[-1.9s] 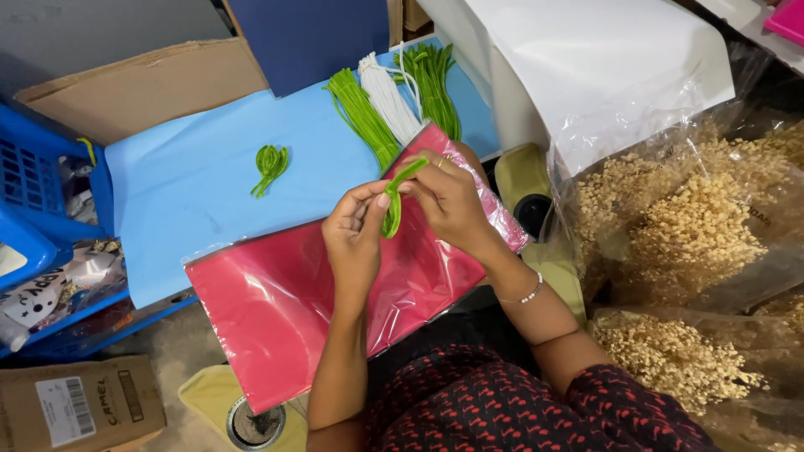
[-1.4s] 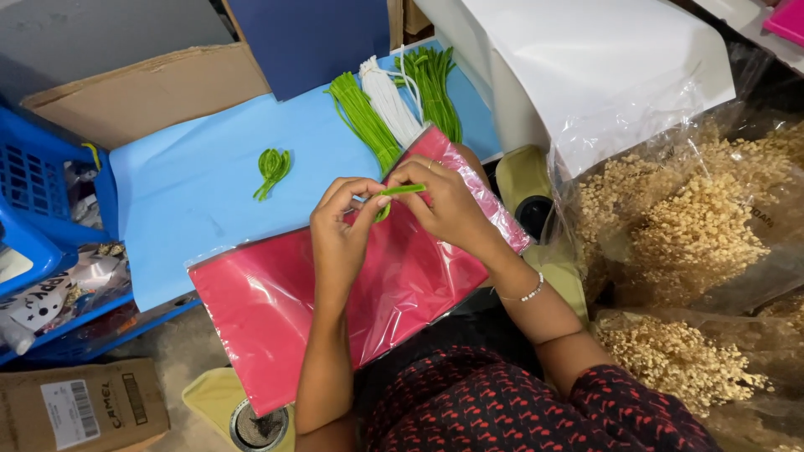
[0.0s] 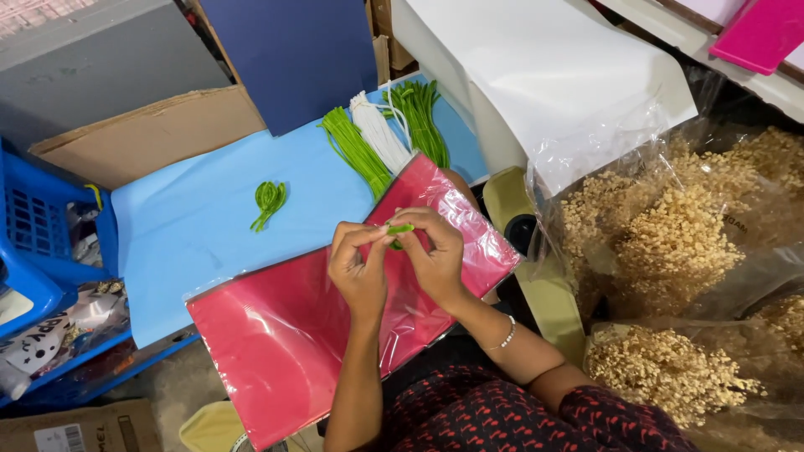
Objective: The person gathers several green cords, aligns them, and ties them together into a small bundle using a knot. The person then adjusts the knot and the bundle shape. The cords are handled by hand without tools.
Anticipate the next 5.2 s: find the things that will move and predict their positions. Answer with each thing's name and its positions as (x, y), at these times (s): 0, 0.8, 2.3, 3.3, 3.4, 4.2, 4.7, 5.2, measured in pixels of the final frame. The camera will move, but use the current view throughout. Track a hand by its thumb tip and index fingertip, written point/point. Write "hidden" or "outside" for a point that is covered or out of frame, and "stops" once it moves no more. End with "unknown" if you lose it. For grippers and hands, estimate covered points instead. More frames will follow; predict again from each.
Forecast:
looped green pipe cleaner bundle: (398, 234) (396, 255) (386, 229) (394, 220) (392, 220) (382, 219) (378, 215) (385, 208)
left hand: (395, 231)/(387, 230) (395, 245)/(391, 239) (380, 225)/(375, 209) (382, 218)/(375, 205) (379, 219)/(373, 205) (381, 213)/(368, 193) (372, 206)/(366, 192) (370, 204)/(365, 191)
right hand: (393, 227)/(392, 222) (396, 241)/(390, 244) (386, 223)/(385, 207) (389, 220)/(388, 208) (391, 217)/(391, 209) (391, 207)/(381, 206) (387, 203)/(379, 198) (392, 203)/(394, 193)

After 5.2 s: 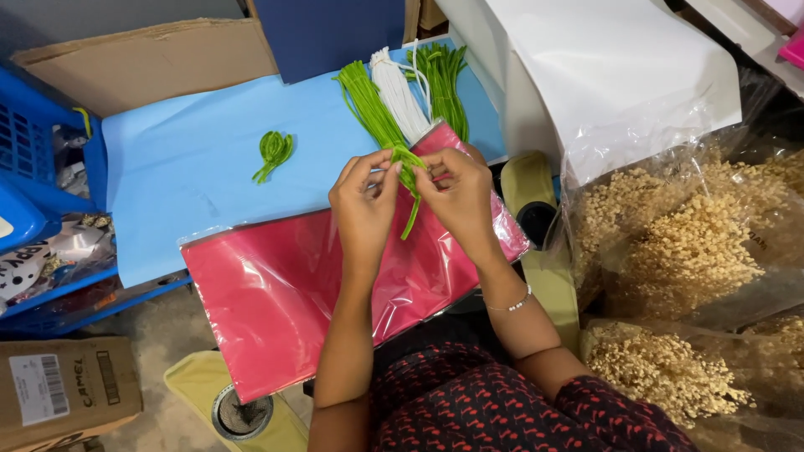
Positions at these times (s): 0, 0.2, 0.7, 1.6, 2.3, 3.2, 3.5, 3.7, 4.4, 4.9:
looped green pipe cleaner bundle: (408, 175) (411, 177) (418, 185) (424, 166) (418, 175) (403, 194) (393, 191) (386, 188) (405, 197) (404, 200)
left hand: (394, 169)/(391, 153) (395, 169)/(396, 155) (401, 161)/(406, 153) (411, 168)/(410, 158) (405, 179)/(401, 161) (402, 194)/(396, 178) (391, 191)/(382, 174) (388, 187)/(375, 172) (409, 200)/(398, 182) (408, 198)/(396, 184)
right hand: (415, 171)/(420, 160) (419, 174)/(420, 159) (417, 161)/(413, 153) (420, 161)/(428, 142) (414, 164)/(417, 157) (413, 177)/(408, 168) (406, 205)/(411, 179) (399, 233)/(405, 210) (415, 192)/(415, 179) (419, 190)/(416, 181)

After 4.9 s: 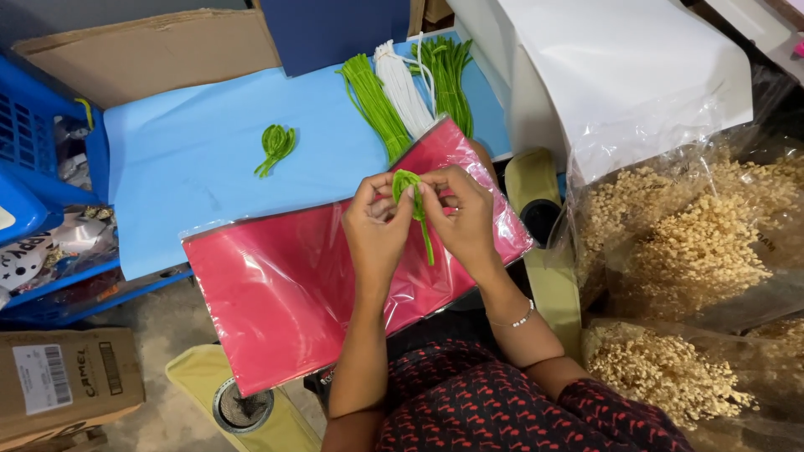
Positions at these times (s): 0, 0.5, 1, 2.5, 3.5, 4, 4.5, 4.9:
looped green pipe cleaner bundle: (408, 195) (414, 199) (418, 196) (432, 199) (425, 198) (420, 193) (413, 189) (410, 189)
left hand: (412, 193)/(400, 178) (413, 195)/(411, 178) (414, 197)/(411, 180) (421, 195)/(418, 181) (417, 202)/(407, 176) (412, 196)/(408, 173) (401, 192)/(401, 170) (396, 193)/(397, 169)

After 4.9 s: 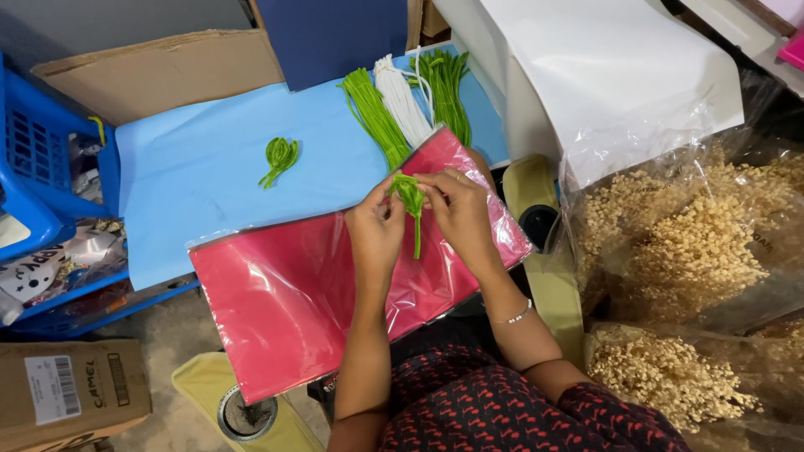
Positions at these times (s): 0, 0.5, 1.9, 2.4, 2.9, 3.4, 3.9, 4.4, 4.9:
looped green pipe cleaner bundle: (408, 196) (402, 192) (435, 240) (433, 250) (439, 232) (435, 223) (434, 237) (427, 230) (423, 227)
left hand: (395, 200)/(396, 177) (391, 191)/(379, 165) (431, 251)/(427, 225) (417, 252)/(428, 239) (429, 243)/(432, 220) (433, 236)/(425, 218) (432, 248)/(437, 231) (430, 236)/(431, 229) (429, 231)/(429, 228)
right hand: (420, 185)/(411, 177) (404, 207)/(406, 199) (440, 249)/(443, 211) (440, 261)/(437, 229) (444, 240)/(438, 211) (437, 235)/(441, 202) (442, 244)/(435, 209) (431, 243)/(433, 208) (429, 244)/(434, 202)

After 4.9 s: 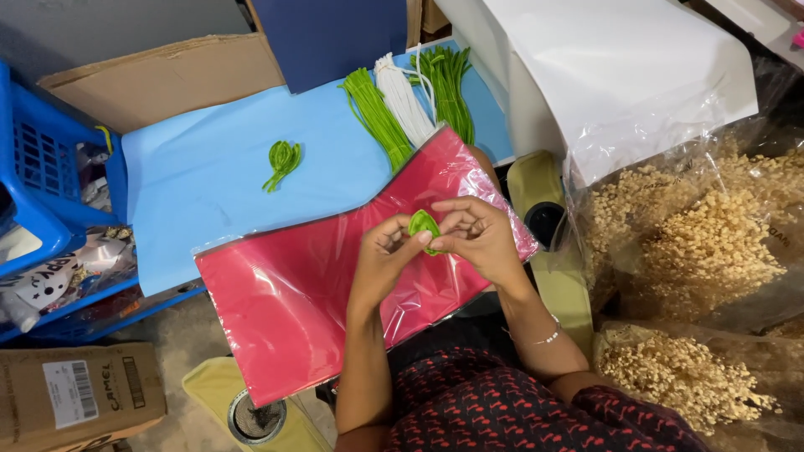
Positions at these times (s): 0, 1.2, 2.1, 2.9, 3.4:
looped green pipe cleaner bundle: (425, 230) (406, 213) (423, 235) (421, 225) (420, 221)
left hand: (430, 234)/(430, 230) (406, 206)/(412, 207) (413, 232)/(408, 234) (415, 224)/(414, 217) (412, 217)/(414, 208)
right hand: (431, 247)/(435, 204) (413, 221)/(415, 189) (437, 230)/(416, 204) (426, 223)/(415, 194) (422, 223)/(413, 182)

